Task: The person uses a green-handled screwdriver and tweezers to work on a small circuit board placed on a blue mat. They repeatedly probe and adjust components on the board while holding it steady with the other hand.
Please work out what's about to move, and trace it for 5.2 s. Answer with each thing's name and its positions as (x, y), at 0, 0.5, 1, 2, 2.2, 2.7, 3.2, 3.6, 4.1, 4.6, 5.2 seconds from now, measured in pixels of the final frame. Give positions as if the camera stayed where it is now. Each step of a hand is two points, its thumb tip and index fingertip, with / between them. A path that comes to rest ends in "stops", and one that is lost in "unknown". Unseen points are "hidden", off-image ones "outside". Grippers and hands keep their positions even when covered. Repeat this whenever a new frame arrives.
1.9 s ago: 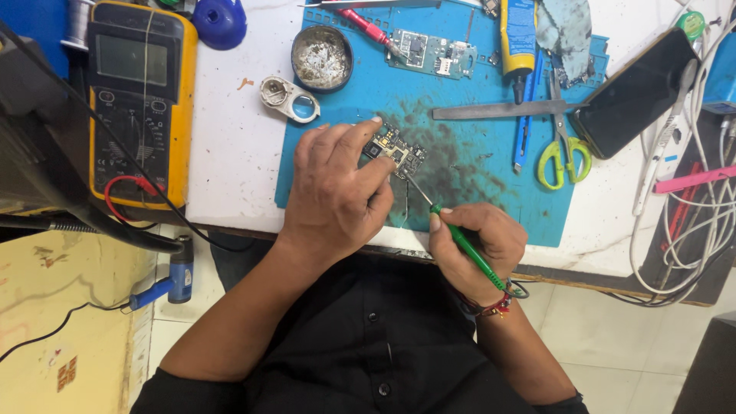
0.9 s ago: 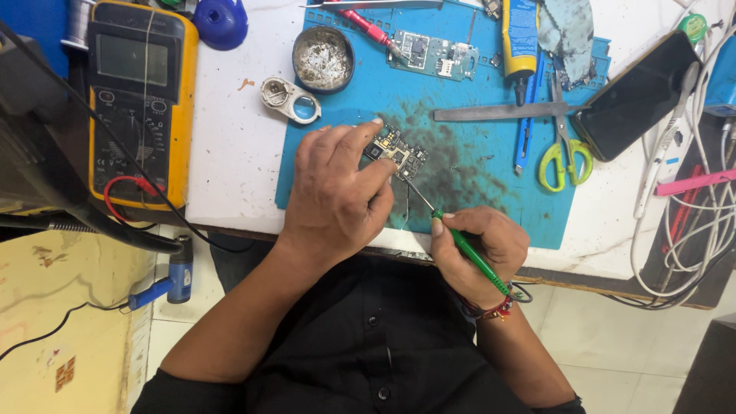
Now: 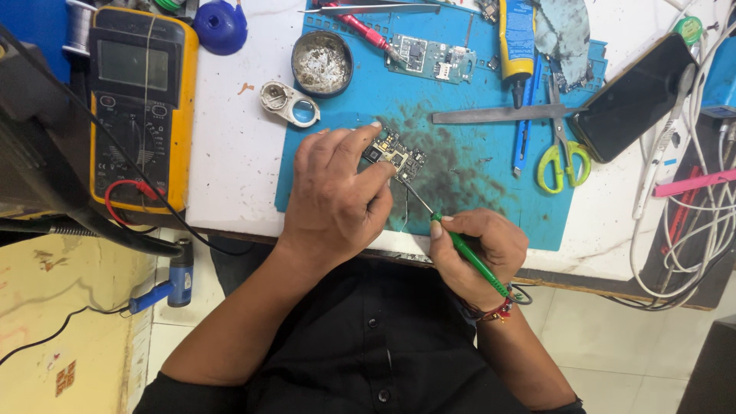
green-handled screwdriver-like tool: (454, 237) (454, 238) (469, 233) (467, 228) (472, 226) (460, 237) (454, 236) stops
left hand: (384, 183)/(388, 165) (384, 183)/(388, 167) (385, 183)/(389, 166) (387, 181)/(390, 167) (402, 187)/(385, 157) (391, 187)/(387, 151) stops
right hand: (436, 222)/(450, 222) (436, 223)/(450, 225) (452, 217)/(464, 216) (451, 211)/(463, 210) (458, 210)/(470, 209) (446, 221)/(457, 220) (439, 220)/(451, 221) (437, 221)/(450, 222) (436, 220)/(449, 221) (438, 224)/(450, 226) (439, 224)/(452, 229)

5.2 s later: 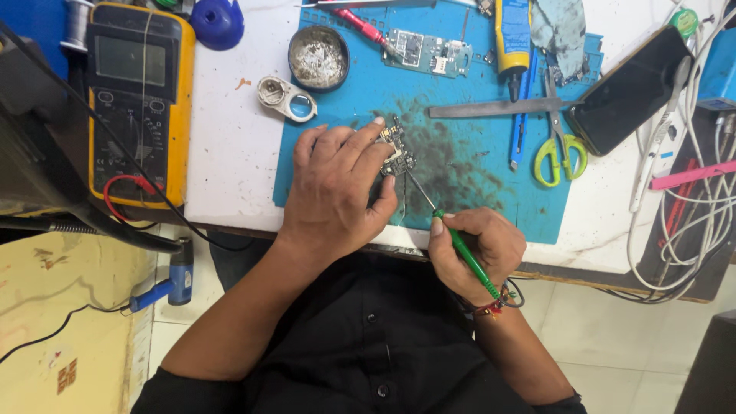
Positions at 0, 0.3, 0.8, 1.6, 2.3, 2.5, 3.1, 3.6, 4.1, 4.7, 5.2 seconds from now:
left hand: (389, 184)/(388, 150) (390, 182)/(387, 151) (390, 183)/(387, 151) (390, 183)/(390, 163) stops

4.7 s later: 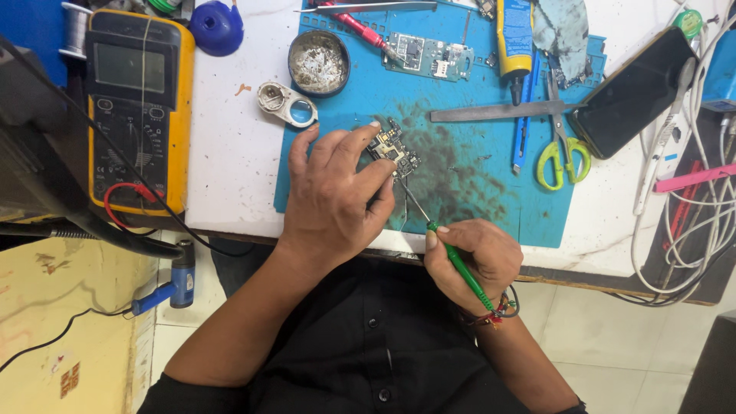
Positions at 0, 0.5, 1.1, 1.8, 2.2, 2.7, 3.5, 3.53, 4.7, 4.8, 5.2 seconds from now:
left hand: (389, 182)/(389, 166) (389, 182)/(389, 166) (373, 183)/(389, 162) (373, 182)/(390, 163) (375, 182)/(391, 163) (390, 180)/(381, 151) (387, 178)/(392, 136) (387, 178)/(393, 137) (388, 179)/(391, 144) stops
right hand: (434, 230)/(446, 232) (432, 229)/(444, 231) (432, 230)/(445, 232) (430, 230)/(443, 230) (429, 231)/(441, 231) (448, 229)/(462, 229) (444, 225)/(456, 225) stops

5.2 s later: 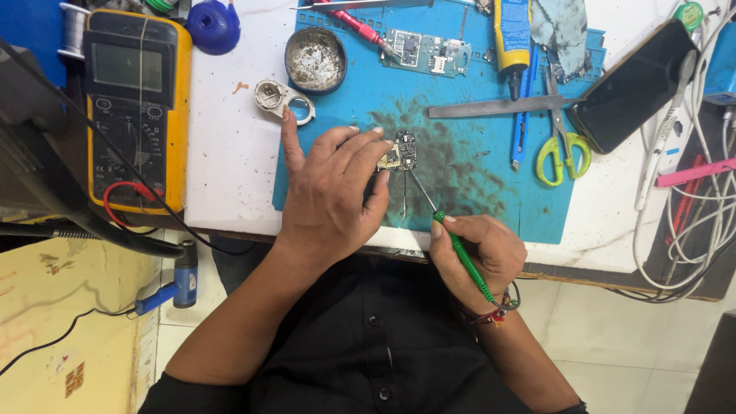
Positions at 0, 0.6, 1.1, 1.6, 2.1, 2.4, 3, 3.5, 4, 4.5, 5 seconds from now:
left hand: (386, 175)/(386, 145) (388, 175)/(386, 147) (387, 175)/(385, 149) (387, 175)/(385, 149) (388, 175)/(386, 149) (382, 177)/(391, 151) (370, 179)/(381, 164) (373, 179)/(382, 170) stops

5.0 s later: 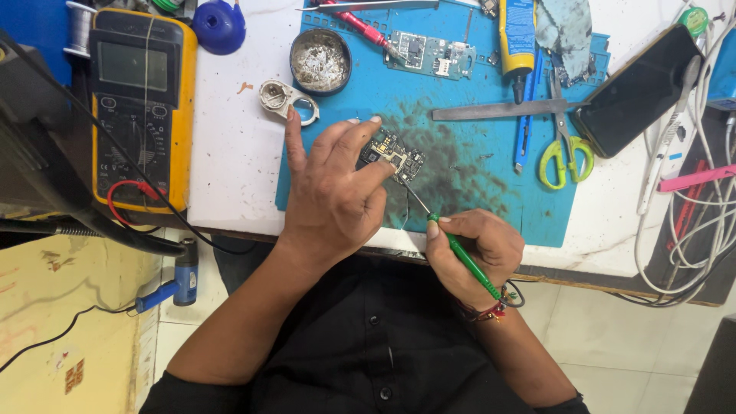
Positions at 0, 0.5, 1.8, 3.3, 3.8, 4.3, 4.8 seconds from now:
right hand: (434, 223)/(447, 225) (435, 223)/(446, 225) (440, 214)/(448, 212) stops

